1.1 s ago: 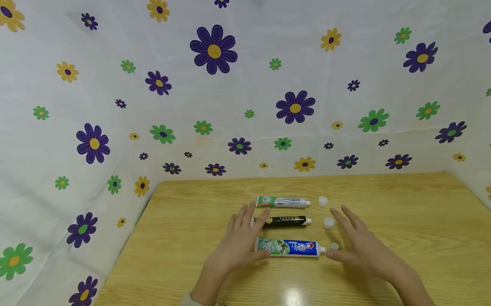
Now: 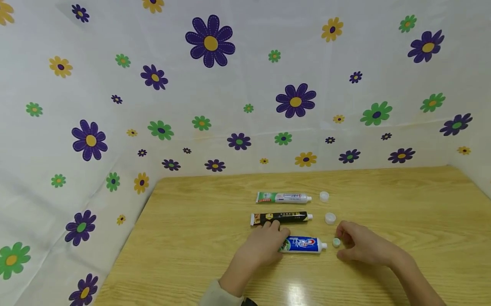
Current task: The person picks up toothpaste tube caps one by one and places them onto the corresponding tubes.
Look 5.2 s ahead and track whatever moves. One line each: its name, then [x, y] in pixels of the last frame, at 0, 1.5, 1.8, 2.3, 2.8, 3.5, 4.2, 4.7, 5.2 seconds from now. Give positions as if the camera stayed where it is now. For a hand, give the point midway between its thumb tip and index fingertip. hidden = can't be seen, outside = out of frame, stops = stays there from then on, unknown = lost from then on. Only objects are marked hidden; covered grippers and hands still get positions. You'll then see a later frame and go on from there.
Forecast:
blue and green toothpaste tube: [290, 245] [291, 244] [290, 244] [290, 243] [287, 237] [286, 229] [291, 231] [288, 229] [286, 225]
small white toothpaste cap: [336, 242] [336, 238] [337, 234] [335, 233] [338, 230] [336, 228] [332, 228] [332, 224] [327, 221]
left hand: [276, 240] [284, 238] [284, 238] [283, 236] [278, 231] [278, 225] [283, 226] [281, 224] [278, 222]
right hand: [322, 241] [320, 235] [320, 231] [321, 231] [322, 227] [320, 226] [317, 226] [314, 222] [313, 215]

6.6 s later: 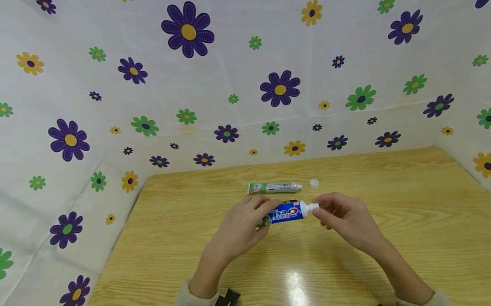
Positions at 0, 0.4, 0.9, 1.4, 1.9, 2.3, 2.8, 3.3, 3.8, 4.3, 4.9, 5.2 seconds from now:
blue and green toothpaste tube: [275, 214] [276, 217] [276, 215] [275, 215] [276, 216] [276, 219] [278, 225] [281, 225] [283, 228] [284, 228] [282, 225] [279, 224]
small white toothpaste cap: [314, 207] [315, 205] [314, 202] [314, 203] [314, 204] [315, 207] [317, 211] [320, 211] [321, 215] [323, 215] [323, 211] [319, 210]
left hand: [266, 210] [271, 213] [270, 210] [269, 209] [269, 211] [270, 215] [273, 219] [276, 220] [278, 220] [279, 221] [278, 219] [274, 219]
right hand: [303, 205] [302, 203] [304, 199] [306, 200] [305, 201] [305, 206] [308, 208] [309, 208] [312, 210] [314, 210] [323, 193] [314, 207]

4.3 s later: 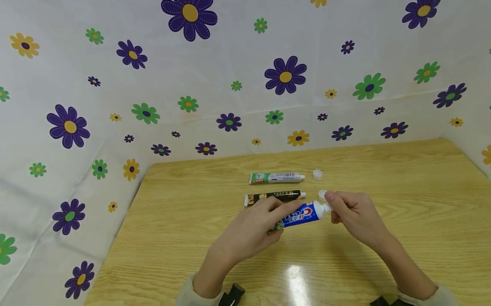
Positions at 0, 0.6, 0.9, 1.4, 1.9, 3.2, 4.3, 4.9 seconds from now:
blue and green toothpaste tube: [287, 219] [285, 217] [282, 216] [282, 217] [281, 216] [283, 218] [278, 215] [278, 215]
left hand: [282, 213] [281, 211] [277, 211] [277, 212] [275, 211] [277, 210] [272, 210] [272, 209]
right hand: [317, 202] [328, 185] [318, 199] [314, 207] [313, 207] [312, 202] stops

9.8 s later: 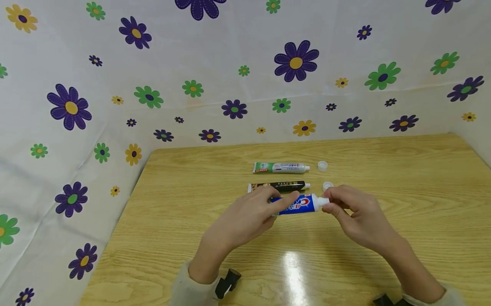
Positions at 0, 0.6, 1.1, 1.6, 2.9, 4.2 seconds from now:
blue and green toothpaste tube: [283, 209] [284, 202] [285, 206] [285, 205] [284, 211] [283, 221]
small white toothpaste cap: [324, 202] [324, 195] [324, 197] [325, 196] [322, 207] [318, 218]
left hand: [278, 202] [277, 198] [278, 199] [278, 199] [279, 208] [277, 217]
right hand: [310, 202] [312, 193] [313, 191] [316, 190] [312, 200] [306, 210]

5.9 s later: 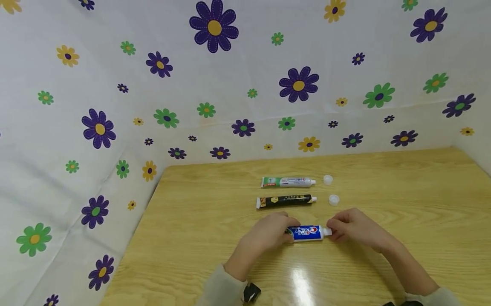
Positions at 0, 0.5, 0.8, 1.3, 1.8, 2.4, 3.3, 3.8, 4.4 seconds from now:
left hand: [287, 228] [288, 228] [285, 224] [270, 198] [276, 192] [281, 198] [275, 196] [275, 198] [278, 201]
right hand: [314, 222] [316, 221] [319, 213] [322, 204] [321, 197] [318, 199] [318, 196] stops

